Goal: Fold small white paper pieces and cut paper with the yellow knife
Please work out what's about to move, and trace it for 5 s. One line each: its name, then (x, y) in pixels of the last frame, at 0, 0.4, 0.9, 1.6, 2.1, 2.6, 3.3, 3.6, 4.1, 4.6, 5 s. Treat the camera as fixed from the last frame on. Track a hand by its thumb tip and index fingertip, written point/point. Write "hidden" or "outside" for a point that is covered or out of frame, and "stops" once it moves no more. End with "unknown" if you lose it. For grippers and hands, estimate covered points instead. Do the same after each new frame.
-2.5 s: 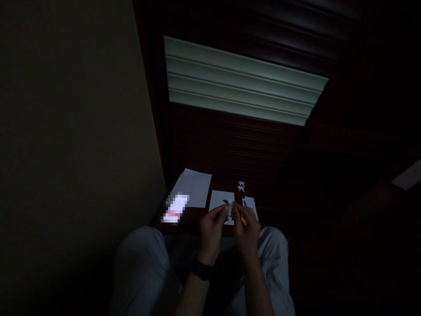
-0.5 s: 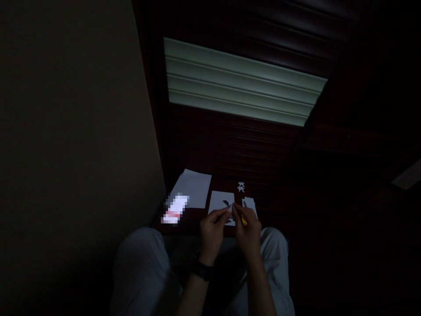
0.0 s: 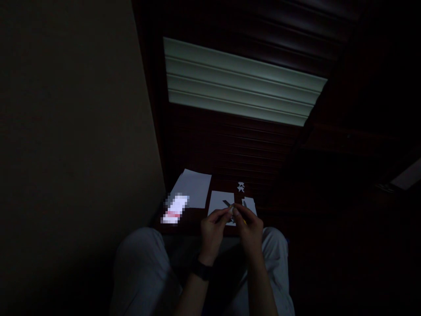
right hand: (238, 211)/(235, 205) (238, 212)/(235, 206) (239, 212)/(238, 207) (240, 211)/(235, 209) (238, 212)/(235, 208) (238, 213)/(235, 209) (239, 214)/(238, 214) (238, 214)/(235, 212) (237, 216)/(235, 215) (238, 213)/(237, 217) (241, 210)/(238, 211)

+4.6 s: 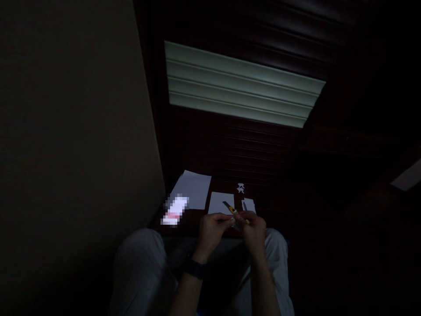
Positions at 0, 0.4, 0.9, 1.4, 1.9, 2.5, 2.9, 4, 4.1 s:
small folded white paper piece: (235, 221) (233, 214) (231, 223) (230, 218) (231, 218) (233, 216) (236, 212) stops
left hand: (234, 220)/(233, 218) (234, 218)/(233, 217) (230, 221)/(230, 221) (231, 219)/(227, 214) (235, 226)/(227, 213) (233, 224)/(228, 209) stops
right hand: (237, 214)/(236, 218) (241, 211)/(237, 212) (239, 214)/(236, 224) (236, 213)/(233, 213) (236, 215)/(236, 221) (233, 214)/(232, 213) (234, 213)/(235, 208) (240, 211)/(241, 207) (237, 213)/(240, 207)

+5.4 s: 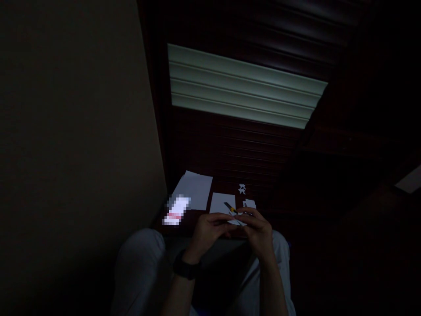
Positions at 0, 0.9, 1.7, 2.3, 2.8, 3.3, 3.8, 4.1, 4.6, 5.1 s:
small folded white paper piece: (236, 219) (234, 218) (235, 220) (235, 214) (234, 215) (234, 214) (234, 220) (232, 224) (228, 216) (223, 215)
left hand: (234, 227)/(234, 219) (236, 225)/(238, 219) (233, 221)/(235, 220) (234, 215)/(232, 207) (233, 216)/(230, 208) (230, 215)/(230, 212) (234, 224)/(236, 215) (230, 225)/(233, 219) (228, 220)/(231, 211) (225, 215)/(228, 211)
right hand: (242, 224)/(238, 218) (239, 226)/(239, 222) (238, 224)/(238, 219) (238, 219)/(240, 215) (237, 218)/(246, 211) (235, 219)/(242, 206) (233, 223)/(235, 209) (230, 226)/(231, 210) (231, 220)/(227, 208) (224, 217)/(223, 206)

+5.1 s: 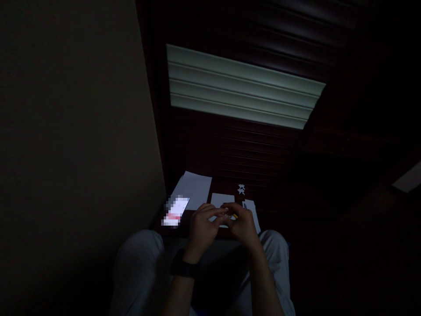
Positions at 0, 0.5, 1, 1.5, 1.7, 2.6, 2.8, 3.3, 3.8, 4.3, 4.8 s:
small folded white paper piece: (224, 216) (223, 210) (225, 212) (231, 210) (231, 212) (230, 219) (229, 220) (230, 223) (234, 216) (228, 200) (221, 184)
left hand: (225, 216)/(228, 212) (218, 209)/(217, 206) (222, 211)/(220, 207) (230, 215)/(225, 206) (231, 217)/(225, 204) (228, 220)/(228, 214) (228, 222)/(229, 216) (227, 224)/(230, 215) (233, 221)/(234, 211) (227, 200)/(230, 196) (220, 185)/(222, 184)
right hand: (224, 218)/(223, 206) (227, 218)/(233, 203) (226, 219)/(229, 205) (241, 211)/(237, 206) (240, 211)/(237, 205) (232, 224)/(233, 211) (233, 225)/(232, 213) (232, 228)/(231, 222) (238, 219)/(237, 215) (230, 201)/(231, 198) (222, 186)/(223, 185)

